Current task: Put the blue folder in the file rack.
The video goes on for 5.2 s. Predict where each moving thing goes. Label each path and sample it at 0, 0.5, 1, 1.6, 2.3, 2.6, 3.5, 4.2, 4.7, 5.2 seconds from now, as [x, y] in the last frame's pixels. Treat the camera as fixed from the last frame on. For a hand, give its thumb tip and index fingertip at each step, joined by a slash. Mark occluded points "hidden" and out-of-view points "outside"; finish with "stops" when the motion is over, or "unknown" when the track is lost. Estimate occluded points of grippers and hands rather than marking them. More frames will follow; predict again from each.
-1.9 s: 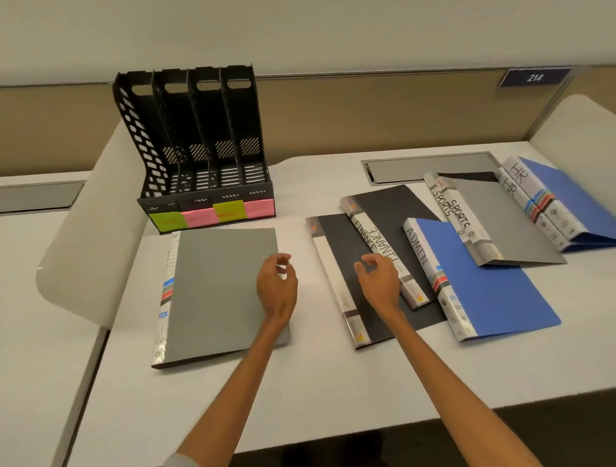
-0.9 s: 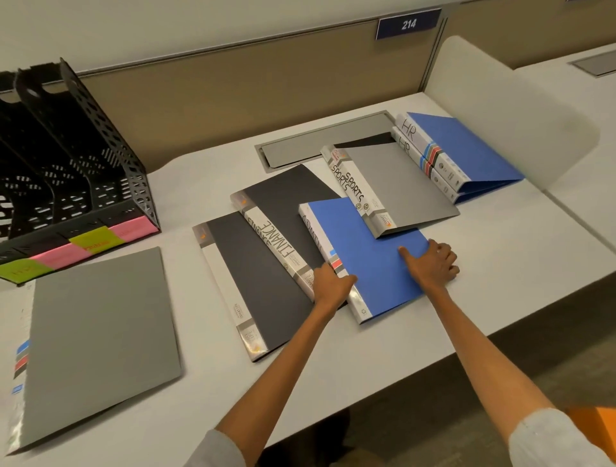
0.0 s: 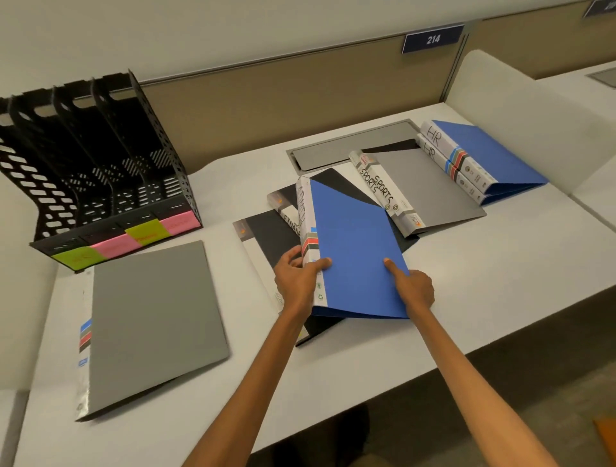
blue folder labeled ADMIN: [351, 250] [273, 239] [173, 274] [137, 319] [142, 319] [137, 323] stops
black folder with FINANCE on its cover: [292, 202] [292, 202] [292, 202] [292, 202] [292, 202] [292, 202] [341, 224] [328, 212] [319, 200] [353, 214]
left hand: [327, 257]/[302, 248] [240, 262]/[209, 249] [115, 298]/[92, 291] [73, 362]/[67, 349] [87, 337]/[63, 327] [162, 309]/[154, 297] [344, 260]/[312, 259] [307, 238]/[288, 227] [286, 235]/[270, 229] [324, 246]/[311, 238]
right hand: [387, 258]/[400, 285] [315, 248]/[327, 264] [224, 268]/[240, 285] [177, 324]/[211, 305] [194, 311]/[210, 294] [245, 280]/[252, 271] [362, 254]/[373, 245] [364, 239]/[373, 231] [362, 230]/[360, 224] [379, 246]/[383, 251]

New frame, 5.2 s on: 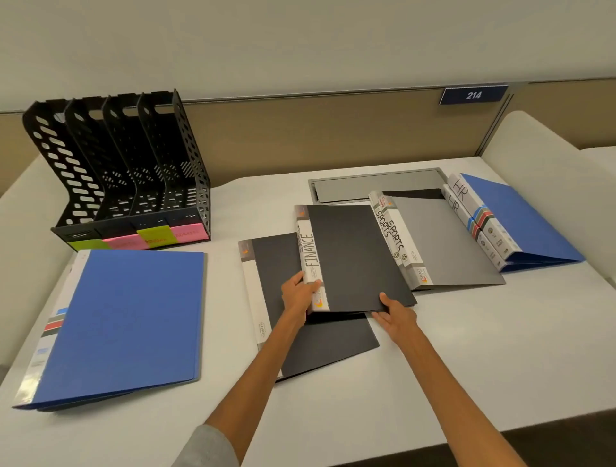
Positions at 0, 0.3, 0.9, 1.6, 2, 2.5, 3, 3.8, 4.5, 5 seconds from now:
black folder with FINANCE on its cover: [351, 258] [351, 260] [330, 271] [330, 271] [330, 271] [330, 271] [330, 271] [330, 271] hidden hidden
black folder with blank white cover strip: [294, 308] [294, 308] [291, 302] [283, 298] [260, 270] [212, 242] [241, 206] [313, 195] [352, 255] [352, 259]
left hand: [320, 284]/[310, 273] [323, 290]/[314, 279] [288, 297]/[273, 281] [267, 318]/[249, 310] [230, 290]/[215, 277] [164, 279]/[150, 261] [223, 271]/[197, 241] [276, 233]/[259, 218] [322, 283]/[310, 273] [322, 284]/[309, 272]
right hand: [379, 295]/[383, 300] [385, 296]/[398, 317] [353, 304]/[357, 303] [339, 333]/[356, 321] [295, 333]/[313, 321] [253, 304]/[262, 297] [252, 295]/[258, 283] [349, 253]/[366, 238] [380, 290]/[408, 273] [360, 292]/[374, 281]

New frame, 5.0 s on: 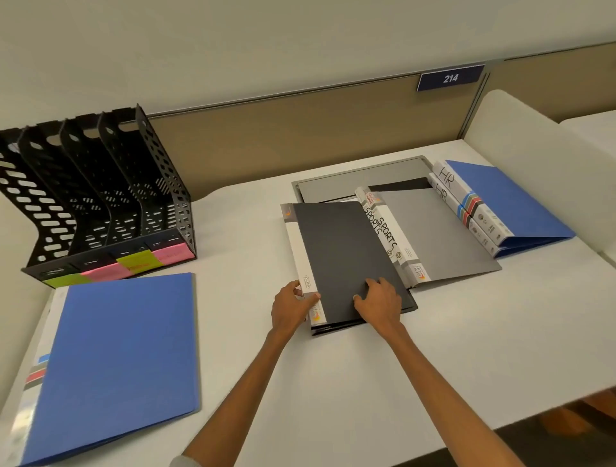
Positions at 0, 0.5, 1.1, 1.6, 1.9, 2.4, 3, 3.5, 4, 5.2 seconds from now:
blue folder labeled HR: [501, 200] [501, 200] [501, 200] [501, 200] [501, 200] [501, 200] [502, 202] [491, 212] [445, 175] [207, 209]
left hand: [317, 294]/[303, 282] [312, 294]/[291, 281] [258, 300]/[247, 290] [294, 286]/[284, 272] [356, 263]/[351, 250] [462, 212]/[450, 203] [513, 220]/[480, 224] [485, 231]/[470, 230] [449, 223]/[426, 210] [208, 288]/[181, 281]
right hand: [356, 296]/[369, 283] [337, 288]/[343, 277] [288, 286]/[294, 277] [335, 274]/[343, 263] [397, 253]/[407, 243] [522, 210]/[525, 207] [525, 218]/[526, 216] [516, 224]/[520, 221] [477, 197]/[489, 190] [155, 148]/[192, 85]

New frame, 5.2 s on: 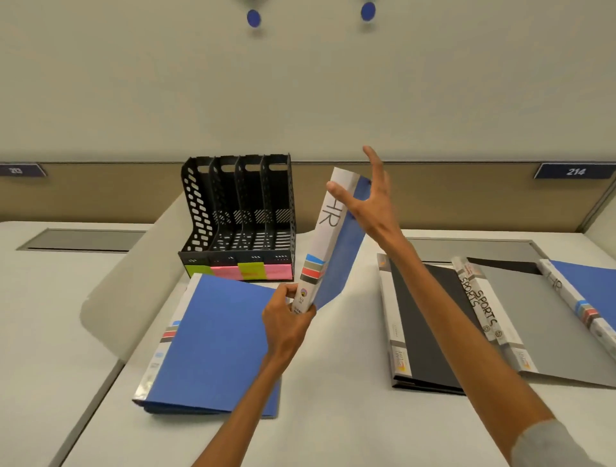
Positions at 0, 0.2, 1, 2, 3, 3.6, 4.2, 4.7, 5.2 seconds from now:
blue folder labeled HR: [332, 239] [309, 236] [238, 225] [164, 187] [187, 193] stops
left hand: [319, 304]/[302, 291] [305, 302]/[285, 292] [253, 289]/[225, 286] [187, 245]/[159, 238] [198, 245]/[186, 229] [193, 244]/[182, 236] [189, 250]/[184, 244] [190, 246]/[185, 255] [203, 249]/[182, 241]
right hand: [331, 185]/[364, 148] [293, 189]/[315, 155] [222, 144]/[215, 143] [123, 127]/[121, 124] [147, 142]/[149, 137] [146, 142]/[148, 137] [151, 143]/[153, 138] stops

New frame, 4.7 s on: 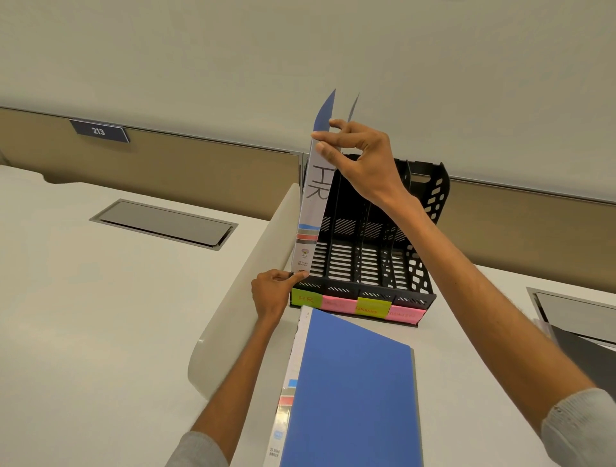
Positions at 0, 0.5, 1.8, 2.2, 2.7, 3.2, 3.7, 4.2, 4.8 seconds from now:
blue folder labeled HR: [316, 200] [318, 201] [317, 199] [319, 200] [322, 199] [327, 199] [321, 200] [319, 200] [319, 187]
left hand: [305, 272]/[294, 278] [322, 280]/[293, 261] [319, 271]/[300, 256] [316, 274]/[301, 257] [304, 265]/[304, 258] [306, 266]/[304, 269] [306, 265]/[302, 273] [322, 271]/[309, 248] [333, 260]/[309, 246]
right hand: [321, 146]/[318, 136] [324, 146]/[322, 136] [318, 144]/[317, 135] [319, 144]/[318, 135] [323, 145]/[320, 135] [333, 145]/[332, 135] [320, 143]/[319, 136] [312, 149]/[312, 141] [316, 132]/[317, 127]

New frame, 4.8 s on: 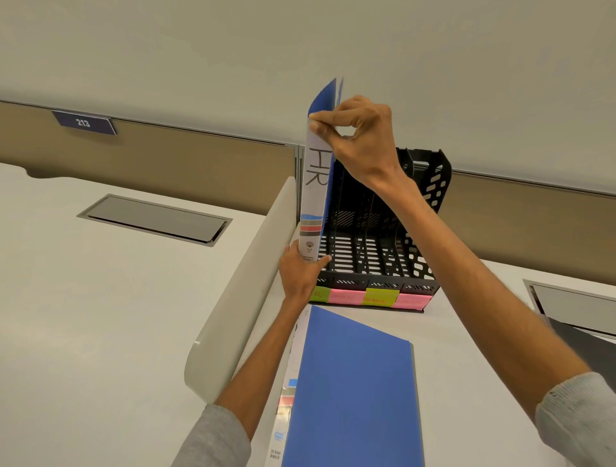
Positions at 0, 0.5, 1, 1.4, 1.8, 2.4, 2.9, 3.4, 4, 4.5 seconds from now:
blue folder labeled HR: [318, 181] [322, 184] [323, 186] [325, 186] [324, 191] [321, 197] [318, 209] [315, 207] [314, 202] [316, 202]
left hand: [331, 255]/[306, 242] [334, 253]/[309, 237] [314, 267]/[304, 246] [313, 260]/[295, 263] [313, 258]/[295, 264] [331, 262]/[306, 245] [326, 256]/[300, 247] [317, 257]/[302, 249] [313, 252]/[301, 243] [317, 257]/[294, 239]
right hand: [314, 123]/[316, 117] [322, 128]/[324, 121] [332, 129]/[334, 120] [332, 126]/[334, 119] [321, 137]/[324, 129] [314, 174]/[313, 143] [307, 197]/[301, 178] [304, 190]/[296, 176] [303, 185]/[295, 173] [308, 191]/[308, 167]

